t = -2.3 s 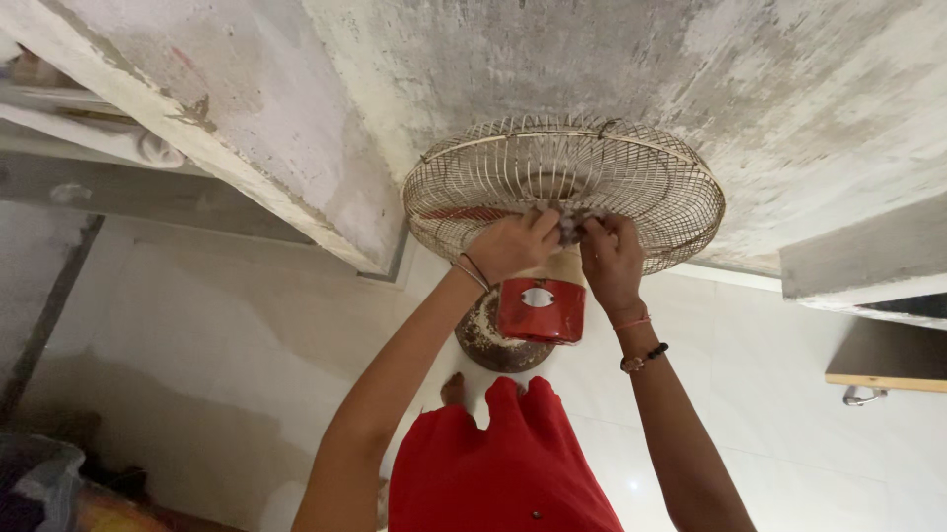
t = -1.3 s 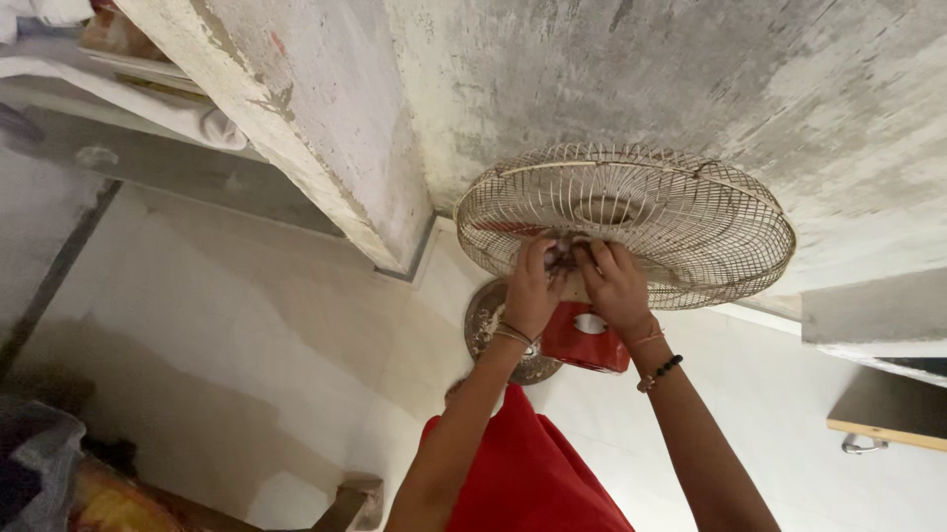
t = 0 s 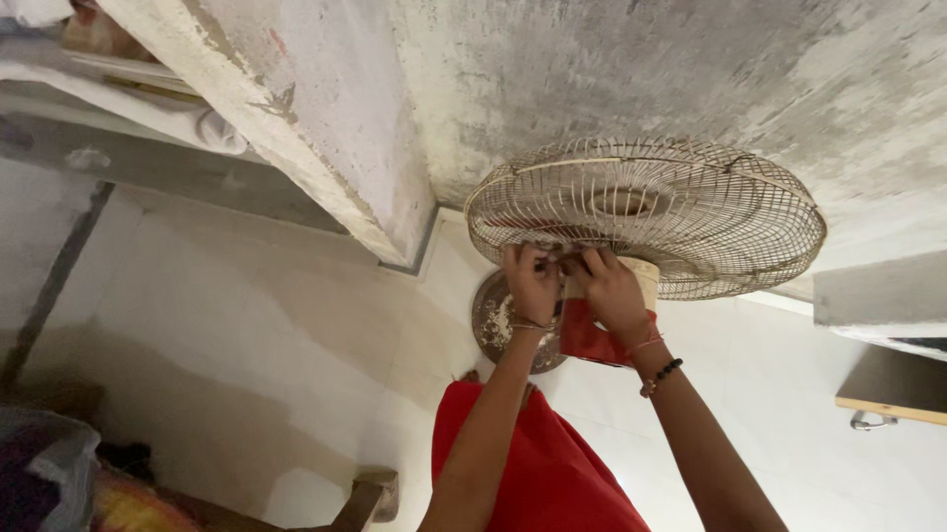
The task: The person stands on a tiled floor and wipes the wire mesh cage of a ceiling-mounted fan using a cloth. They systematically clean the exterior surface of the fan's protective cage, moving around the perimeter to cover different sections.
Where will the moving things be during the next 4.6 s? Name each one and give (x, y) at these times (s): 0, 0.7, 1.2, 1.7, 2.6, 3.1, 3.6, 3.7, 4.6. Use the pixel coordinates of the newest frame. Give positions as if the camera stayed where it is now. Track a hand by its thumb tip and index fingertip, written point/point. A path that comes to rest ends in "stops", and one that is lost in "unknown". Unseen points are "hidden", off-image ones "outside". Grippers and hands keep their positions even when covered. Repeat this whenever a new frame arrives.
grey-brown patterned cleaning cloth: (553, 254) (530, 252) (579, 259) (649, 253) (640, 262) (668, 243) (667, 237) (669, 238) (705, 233)
left hand: (549, 263)/(542, 255) (529, 261)/(521, 251) (564, 272)/(559, 261) (616, 268)/(622, 256) (614, 272)/(617, 261) (639, 255)/(639, 248) (642, 249)/(643, 232) (641, 249)/(643, 232) (677, 246)/(679, 229)
right hand: (582, 281)/(568, 262) (546, 277)/(540, 257) (602, 294)/(594, 274) (666, 279)/(661, 262) (657, 286)/(653, 272) (682, 274)/(676, 256) (682, 262)/(683, 244) (680, 261)/(683, 242) (717, 258)/(720, 242)

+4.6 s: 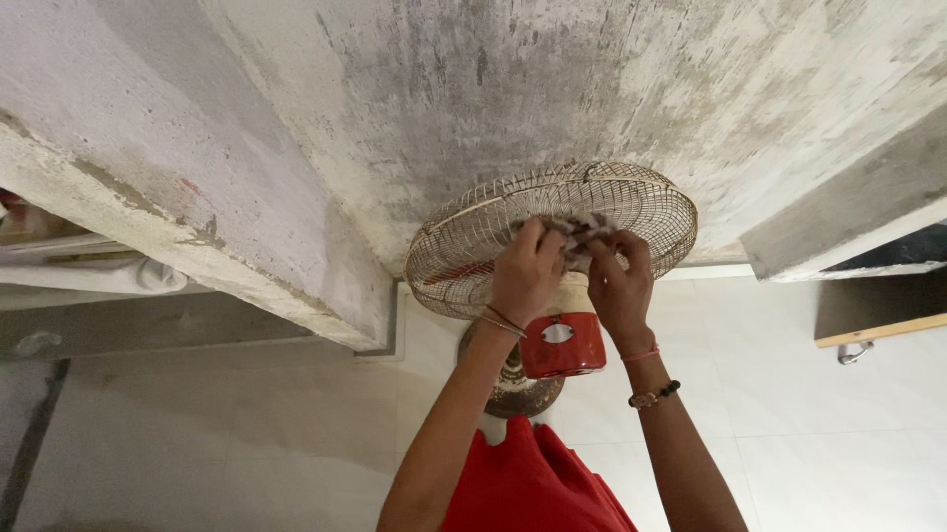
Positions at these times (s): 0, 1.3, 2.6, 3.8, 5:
grey-brown patterned cleaning cloth: (579, 236) (552, 217) (509, 234) (603, 226) (656, 207)
left hand: (562, 253)/(556, 239) (546, 242)/(550, 215) (501, 254)/(504, 239) (589, 261)/(605, 231) (652, 237)/(673, 204)
right hand: (597, 253)/(591, 240) (577, 245)/(579, 235) (536, 256)/(530, 241) (631, 242)/(622, 222) (661, 220)/(678, 207)

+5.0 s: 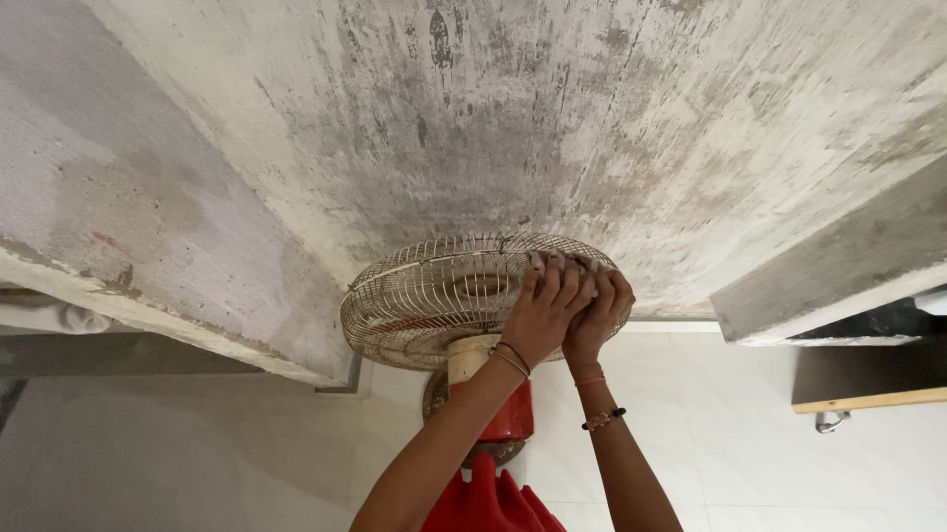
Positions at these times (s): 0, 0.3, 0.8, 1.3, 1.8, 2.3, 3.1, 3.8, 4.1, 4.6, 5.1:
grey-brown patterned cleaning cloth: (574, 272) (571, 282) (519, 268) (474, 284) (384, 280) (375, 296) (348, 305) (335, 323) (338, 318) (364, 338) (347, 332)
left hand: (572, 301)/(586, 271) (571, 312)/(586, 290) (516, 296)/(521, 277) (468, 307)/(470, 297) (371, 296)/(366, 273) (364, 327)/(359, 297) (347, 345)/(333, 308) (349, 360)/(305, 326) (346, 342)/(325, 307) (364, 357)/(347, 338) (350, 339)/(342, 327)
right hand: (580, 284)/(595, 272) (583, 296)/(594, 285) (543, 291)/(538, 266) (495, 299)/(481, 287) (404, 294)/(385, 284) (402, 332)/(376, 312) (365, 334)/(342, 317) (349, 350)/(332, 334) (338, 347)/(323, 324) (381, 357)/(364, 340) (351, 353)/(328, 335)

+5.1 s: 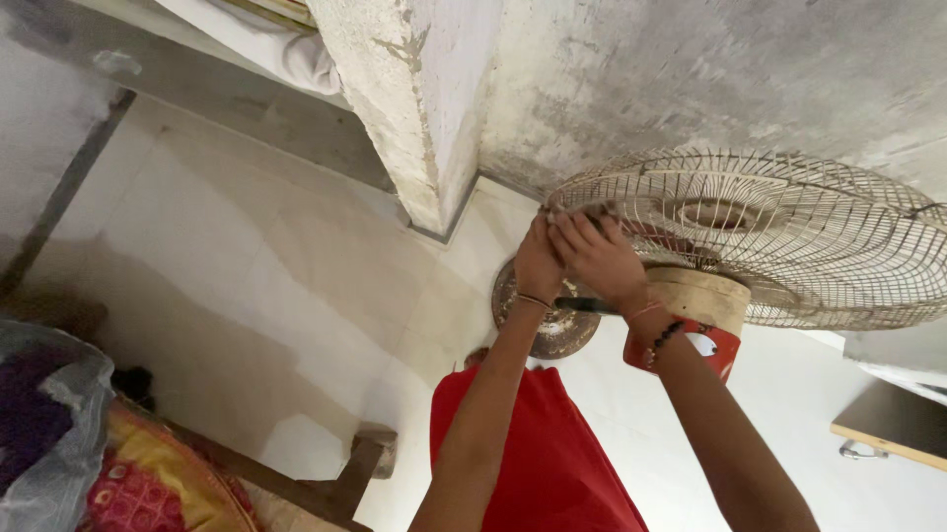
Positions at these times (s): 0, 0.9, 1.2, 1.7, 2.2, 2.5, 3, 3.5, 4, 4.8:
grey-brown patterned cleaning cloth: (568, 225) (664, 227) (671, 256) (771, 242) (765, 261) (789, 265) (803, 265) (785, 288) (884, 289) outside
left hand: (560, 233)/(552, 215) (632, 238)/(644, 222) (641, 263)/(651, 251) (726, 255)/(743, 238) (717, 275)/(733, 264) (739, 284)/(762, 268) (754, 292)/(771, 271) (748, 299)/(760, 289) (826, 307)/(856, 289) (933, 310)/outside
right hand: (571, 252)/(556, 222) (683, 260)/(680, 237) (693, 288)/(683, 269) (795, 263)/(794, 257) (772, 292)/(776, 279) (811, 291)/(807, 286) (825, 290)/(828, 283) (804, 317)/(796, 301) (894, 309)/(908, 302) outside

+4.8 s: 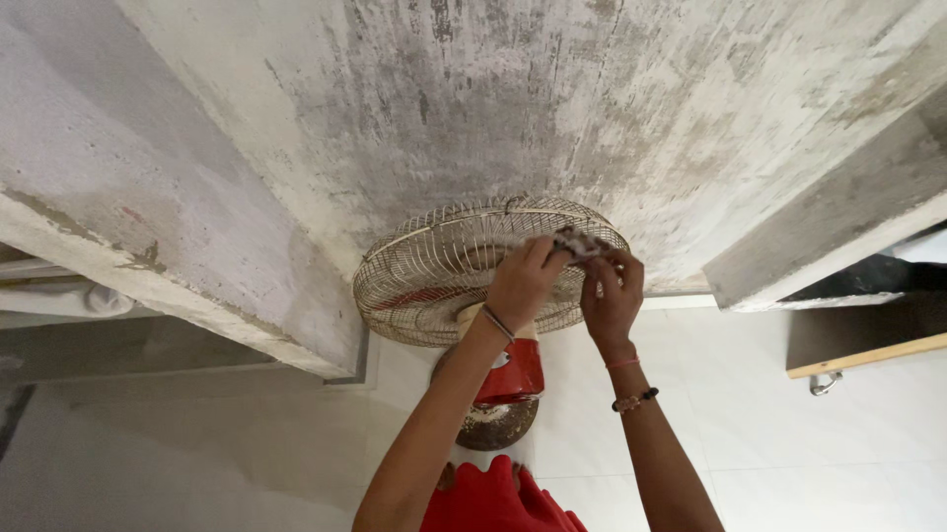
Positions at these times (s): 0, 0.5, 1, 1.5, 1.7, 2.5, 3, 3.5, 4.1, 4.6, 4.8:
grey-brown patterned cleaning cloth: (579, 244) (588, 235) (573, 268) (627, 233) (613, 257) (535, 263) (514, 288) (481, 276) (467, 302) (413, 297) (409, 299)
left hand: (558, 264)/(561, 253) (572, 251)/(575, 241) (553, 285)/(559, 275) (617, 254)/(620, 235) (590, 279)/(596, 264) (523, 289)/(527, 268) (495, 316)/(499, 294) (465, 308)/(466, 282) (450, 332)/(452, 312) (394, 317)/(388, 299) (408, 318)/(400, 303)
right hand: (594, 269)/(593, 258) (596, 259)/(602, 237) (580, 287)/(585, 270) (629, 253)/(635, 233) (617, 269)/(617, 254) (554, 284)/(554, 269) (531, 301)/(525, 290) (508, 290)/(498, 284) (483, 327)/(472, 305) (432, 314)/(417, 302) (436, 313)/(415, 295)

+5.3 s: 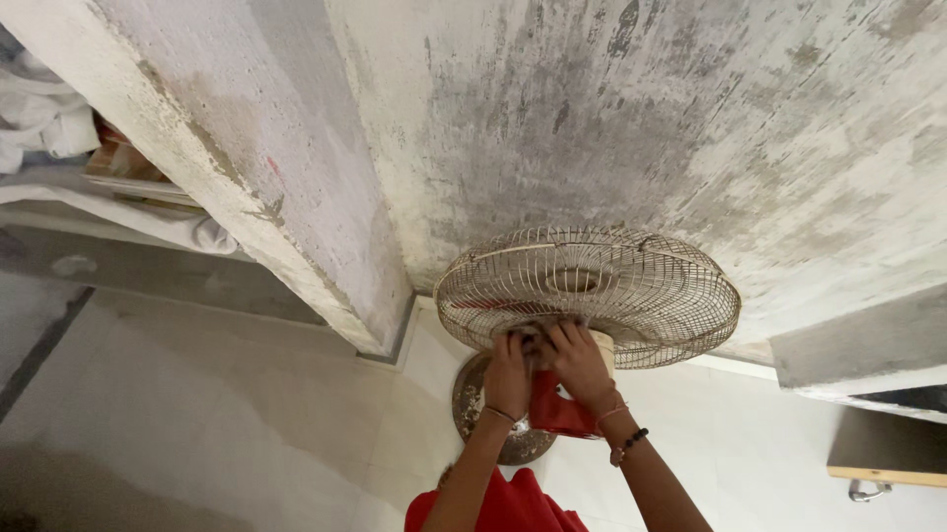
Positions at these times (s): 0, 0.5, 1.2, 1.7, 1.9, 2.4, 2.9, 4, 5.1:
grey-brown patterned cleaning cloth: (536, 332) (498, 325) (460, 314) (496, 333) (503, 338) (604, 307) (597, 323) (641, 339) (646, 355)
left hand: (526, 359)/(519, 335) (502, 335)/(477, 319) (450, 322)/(439, 321) (514, 352)/(491, 336) (504, 353)/(490, 337) (565, 316)/(579, 297) (568, 333)/(576, 314) (602, 353)/(617, 334) (611, 362)/(619, 348)
right hand: (548, 355)/(541, 336) (507, 343)/(496, 324) (476, 343)/(461, 326) (511, 353)/(497, 331) (516, 358)/(500, 332) (623, 322)/(611, 314) (618, 338)/(609, 326) (663, 350)/(660, 342) (658, 366)/(663, 352)

